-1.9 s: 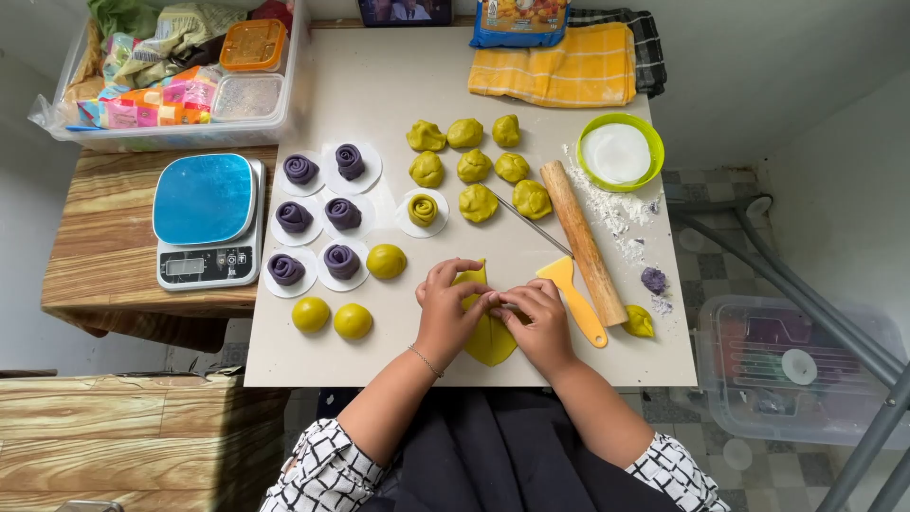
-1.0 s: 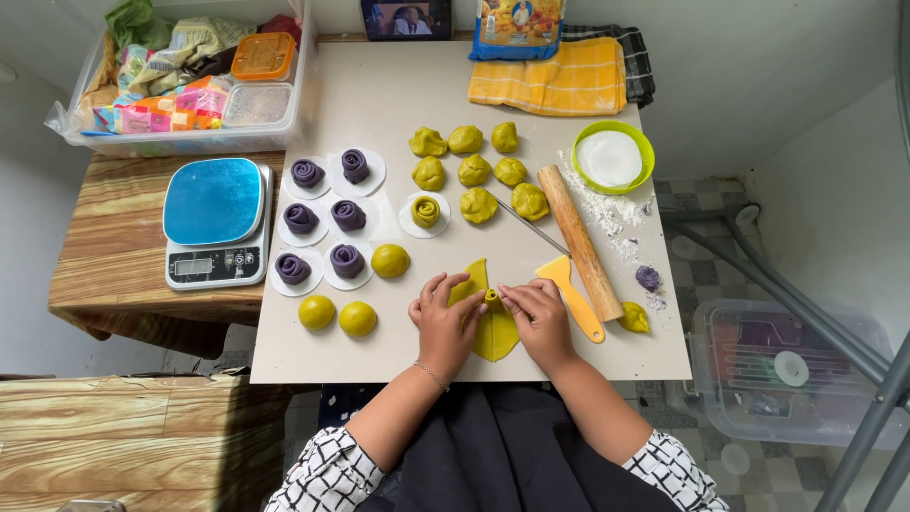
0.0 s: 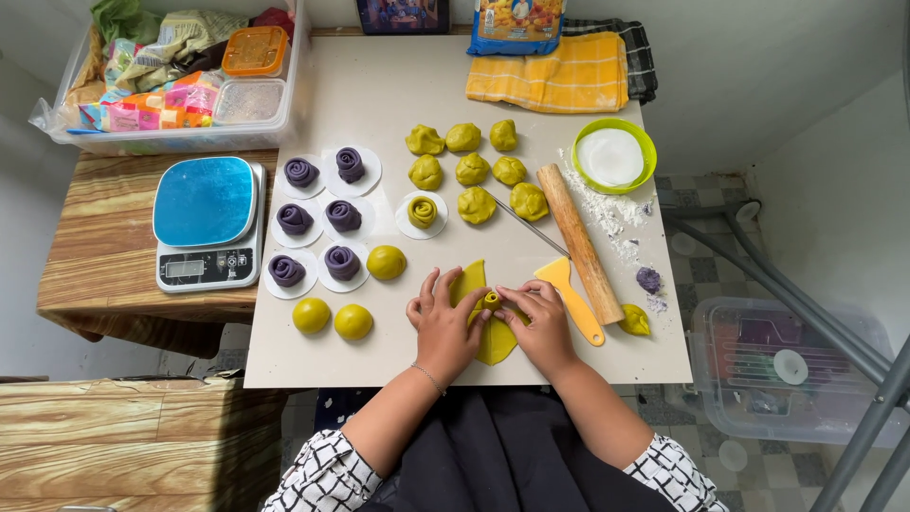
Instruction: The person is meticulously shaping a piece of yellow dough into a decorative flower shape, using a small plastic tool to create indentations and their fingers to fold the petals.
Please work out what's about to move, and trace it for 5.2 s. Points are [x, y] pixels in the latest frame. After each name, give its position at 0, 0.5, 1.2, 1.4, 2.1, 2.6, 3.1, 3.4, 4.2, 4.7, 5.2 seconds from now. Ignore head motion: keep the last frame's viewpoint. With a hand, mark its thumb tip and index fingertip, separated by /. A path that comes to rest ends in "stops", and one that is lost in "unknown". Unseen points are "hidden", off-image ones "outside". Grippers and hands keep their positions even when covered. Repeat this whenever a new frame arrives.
yellow plastic scraper: [570, 297] [570, 297] [570, 297] [570, 297] [570, 297] [570, 297] [569, 294] [568, 295] [588, 303] [586, 368] [568, 362]
left hand: [484, 312]/[486, 295] [481, 314]/[485, 296] [464, 307]/[473, 294] [476, 310]/[480, 298] [480, 309]/[482, 296] [481, 308]/[483, 297] [464, 306]/[470, 289] [470, 322]/[454, 292] [482, 345]/[447, 299] [478, 357]/[474, 339] [484, 359]/[485, 337]
right hand: [498, 310]/[498, 290] [497, 312]/[495, 289] [537, 291]/[527, 283] [514, 303]/[515, 299] [496, 309]/[499, 296] [507, 296]/[506, 288] [569, 320]/[580, 308] [566, 318]/[577, 303] [595, 317]/[598, 313] [595, 387]/[587, 364] [579, 375]/[570, 358]

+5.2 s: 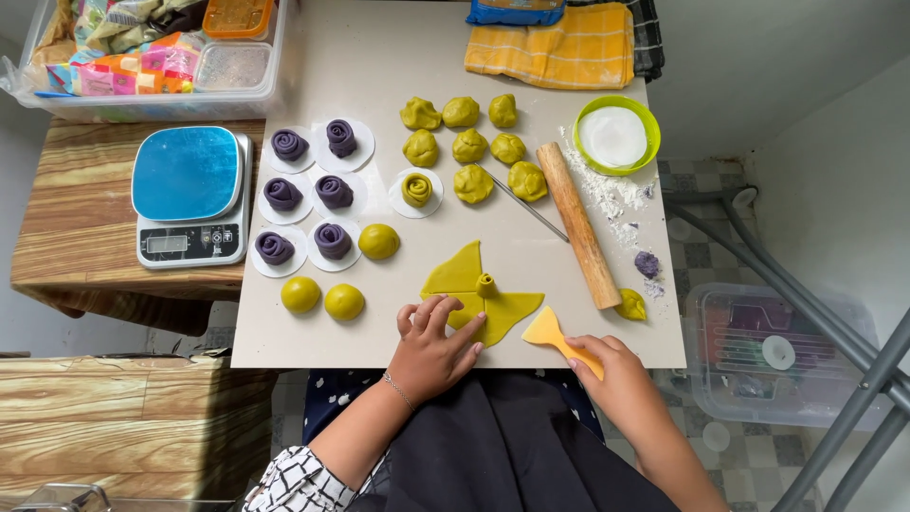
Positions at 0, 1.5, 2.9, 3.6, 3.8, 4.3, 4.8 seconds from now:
yellow plastic scraper: [564, 346] [576, 315] [561, 320] [560, 321] [554, 319] [547, 327] [541, 329]
right hand: [575, 359]/[567, 342] [595, 328]/[581, 309] [583, 329]/[570, 317] [584, 316]/[584, 309] [575, 314]/[572, 307] [558, 319]/[555, 313] [564, 324]/[559, 318]

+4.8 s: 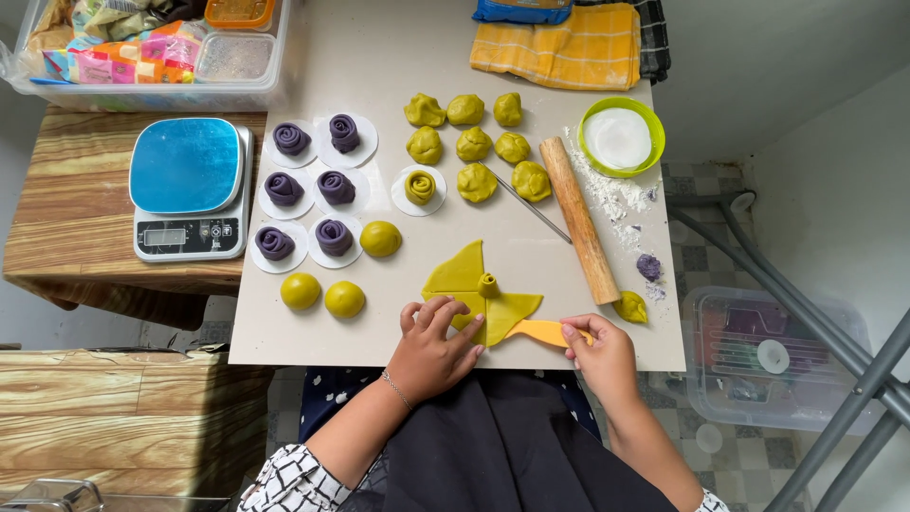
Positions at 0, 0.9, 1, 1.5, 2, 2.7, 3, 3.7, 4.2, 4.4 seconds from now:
yellow plastic scraper: [543, 331] [543, 331] [543, 330] [552, 331] [563, 321] [570, 309] [584, 299] [588, 299] [574, 294] [567, 266]
left hand: [480, 345]/[484, 320] [505, 339]/[491, 327] [508, 337]/[495, 322] [498, 326]/[498, 334] [508, 325]/[510, 331] [519, 337]/[517, 336] [511, 351]/[514, 333] [500, 375]/[502, 359] [435, 320]/[430, 287] [437, 316]/[433, 286]
right hand: [566, 327]/[561, 321] [567, 331]/[564, 330] [568, 331]/[565, 330] [579, 330]/[575, 329] [592, 322]/[588, 321] [601, 311]/[599, 305] [614, 307]/[616, 299] [621, 316]/[622, 305] [607, 308]/[610, 296] [599, 262]/[596, 253]

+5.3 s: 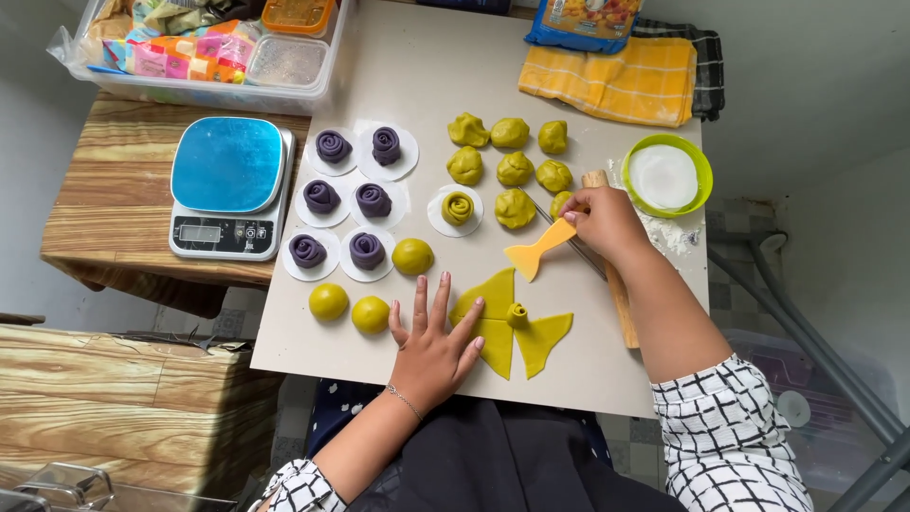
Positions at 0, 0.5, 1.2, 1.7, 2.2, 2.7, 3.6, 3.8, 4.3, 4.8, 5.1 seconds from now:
yellow plastic scraper: [545, 243] [539, 242] [523, 251] [510, 254] [502, 255] [501, 262] [529, 264] [527, 260] [514, 255] [509, 251] [498, 244]
left hand: [480, 340]/[481, 303] [481, 340]/[482, 302] [481, 340]/[484, 303] [479, 341]/[480, 307] [479, 342]/[481, 309] [483, 344]/[486, 307] [493, 335]/[494, 295] [494, 335]/[493, 294] [502, 347]/[506, 307] stops
right hand: [569, 215]/[564, 213] [558, 212]/[551, 212] [535, 221]/[532, 223] [518, 228]/[518, 230] [504, 232]/[504, 233] [502, 243]/[500, 243] [543, 245]/[536, 241] [541, 240]/[534, 235] [524, 228]/[519, 228] [518, 219]/[512, 219] [520, 215]/[514, 216]

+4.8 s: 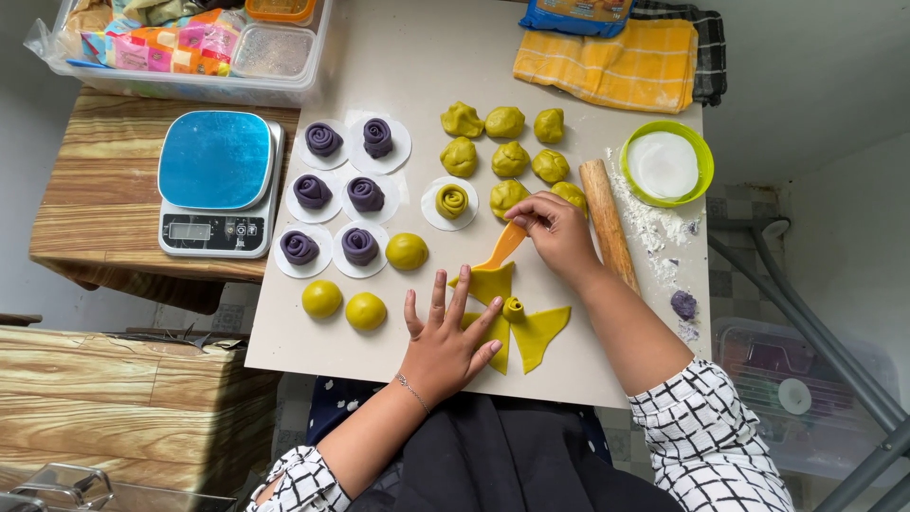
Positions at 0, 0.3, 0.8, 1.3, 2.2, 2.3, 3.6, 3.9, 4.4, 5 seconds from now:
yellow plastic scraper: [505, 245] [493, 238] [565, 242] [602, 297] [589, 311] [592, 310] hidden hidden hidden [606, 294]
thin metal rod: [559, 225] [559, 225] [559, 225] [559, 225] [559, 225] [559, 225] [560, 225] [557, 224] [527, 251] [497, 300]
left hand: [500, 343]/[502, 303] [501, 344]/[500, 303] [500, 335]/[497, 294] [510, 326]/[507, 283] [488, 371]/[497, 328] [489, 372]/[497, 330] [471, 347]/[464, 313] [469, 346]/[463, 312] [462, 343]/[456, 303] [500, 356]/[491, 309]
right hand: [513, 211]/[508, 212] [515, 207]/[510, 208] [596, 244]/[600, 233] [626, 323]/[635, 313] [573, 342]/[577, 312] [570, 345]/[579, 314] [587, 253]/[583, 246] [590, 253]/[585, 247] [582, 259]/[563, 258] [548, 284]/[528, 289]

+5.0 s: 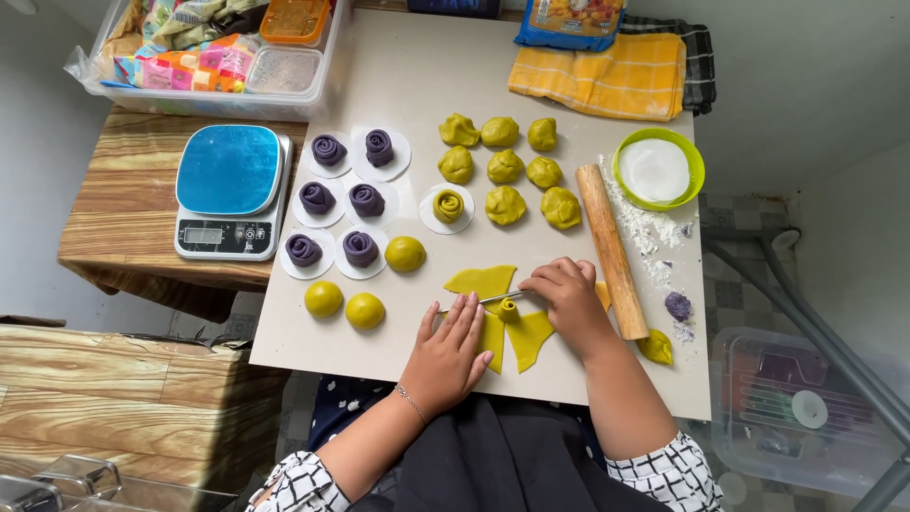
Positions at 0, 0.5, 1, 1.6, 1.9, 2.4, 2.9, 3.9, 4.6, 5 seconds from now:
left hand: [492, 354]/[483, 309] [489, 359]/[487, 317] [499, 358]/[487, 310] [502, 351]/[485, 303] [500, 361]/[493, 316] [503, 354]/[492, 307] [498, 356]/[490, 314] [506, 346]/[492, 298] stops

